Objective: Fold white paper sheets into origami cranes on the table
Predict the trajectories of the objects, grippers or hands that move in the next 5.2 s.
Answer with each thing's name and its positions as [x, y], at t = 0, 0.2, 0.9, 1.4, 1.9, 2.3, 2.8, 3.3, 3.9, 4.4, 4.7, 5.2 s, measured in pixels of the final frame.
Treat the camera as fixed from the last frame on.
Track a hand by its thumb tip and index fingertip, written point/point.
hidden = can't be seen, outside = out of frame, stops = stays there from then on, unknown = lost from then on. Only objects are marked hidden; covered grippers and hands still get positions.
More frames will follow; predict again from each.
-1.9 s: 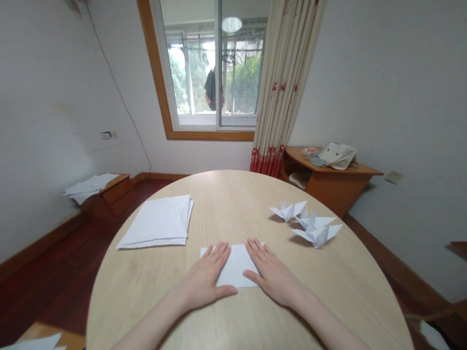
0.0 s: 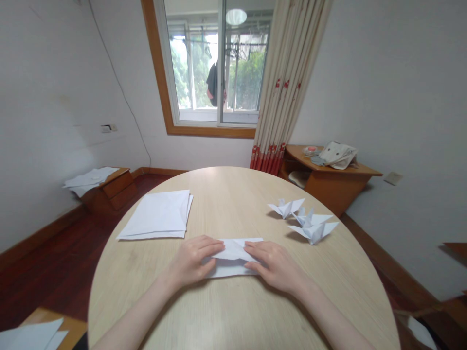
white square paper sheet: [233, 257] [232, 258] [233, 266] [231, 264] [230, 262] [230, 262] [238, 262] [235, 258] [235, 257] [236, 261] [237, 266] [237, 268]
left hand: [213, 255]/[228, 249] [213, 250]/[227, 244] [207, 240]/[219, 226] [206, 242]/[224, 230] [218, 256]/[230, 246] [220, 257]/[229, 248] [220, 255]/[227, 250] [220, 255]/[229, 252] [216, 250]/[224, 245] [210, 250]/[210, 223] [213, 258]/[212, 227] [214, 258]/[214, 225]
right hand: [246, 262]/[241, 250] [251, 258]/[240, 250] [266, 255]/[241, 241] [247, 253]/[236, 240] [239, 267]/[229, 253] [236, 271]/[228, 258] [239, 267]/[230, 254] [246, 260]/[238, 246] [249, 253]/[242, 240] [256, 247]/[252, 224] [256, 253]/[253, 225] [252, 260]/[254, 224]

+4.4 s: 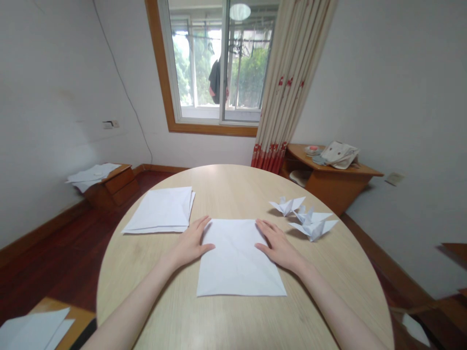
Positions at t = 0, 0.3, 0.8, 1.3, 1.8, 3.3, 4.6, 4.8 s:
left hand: [213, 245]/[212, 219] [215, 253]/[214, 223] [216, 253]/[216, 221] [212, 250]/[217, 216] [209, 236]/[216, 212] [220, 248]/[225, 246] [230, 257]/[237, 242] [229, 256]/[235, 240]
right hand: [257, 243]/[254, 221] [256, 249]/[254, 222] [253, 255]/[255, 221] [255, 252]/[260, 212] [258, 236]/[265, 209] [257, 245]/[247, 232] [245, 254]/[232, 241] [244, 253]/[233, 239]

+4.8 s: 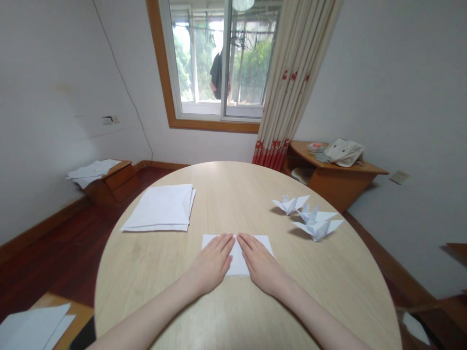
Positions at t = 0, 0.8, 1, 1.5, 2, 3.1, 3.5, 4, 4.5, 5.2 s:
white square paper sheet: [237, 255] [238, 255] [237, 255] [237, 255] [238, 254] [239, 253] [240, 261] [242, 268] [235, 264] [235, 265]
left hand: [231, 256]/[236, 240] [231, 257]/[233, 237] [231, 257]/[232, 237] [234, 281]/[235, 239] [230, 273]/[235, 240] [227, 250]/[228, 244] [217, 241]/[228, 231] [212, 238]/[226, 229] [216, 236]/[225, 229] [218, 243]/[216, 230]
right hand: [246, 252]/[235, 238] [241, 255]/[240, 233] [241, 255]/[241, 232] [242, 257]/[240, 233] [245, 284]/[240, 237] [258, 249]/[245, 242] [265, 240]/[253, 236] [269, 240]/[253, 226] [254, 247]/[243, 236] [249, 252]/[244, 234]

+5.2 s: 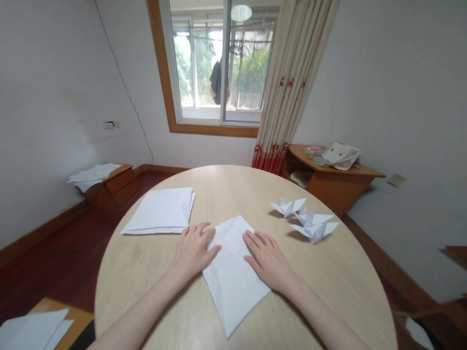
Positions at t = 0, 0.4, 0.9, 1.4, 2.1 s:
left hand: [217, 245]/[215, 233] [220, 252]/[213, 230] [219, 253]/[219, 226] [218, 251]/[219, 218] [219, 250]/[215, 214]
right hand: [248, 255]/[243, 236] [247, 253]/[246, 231] [247, 250]/[246, 227] [246, 249]/[252, 217] [250, 246]/[255, 214]

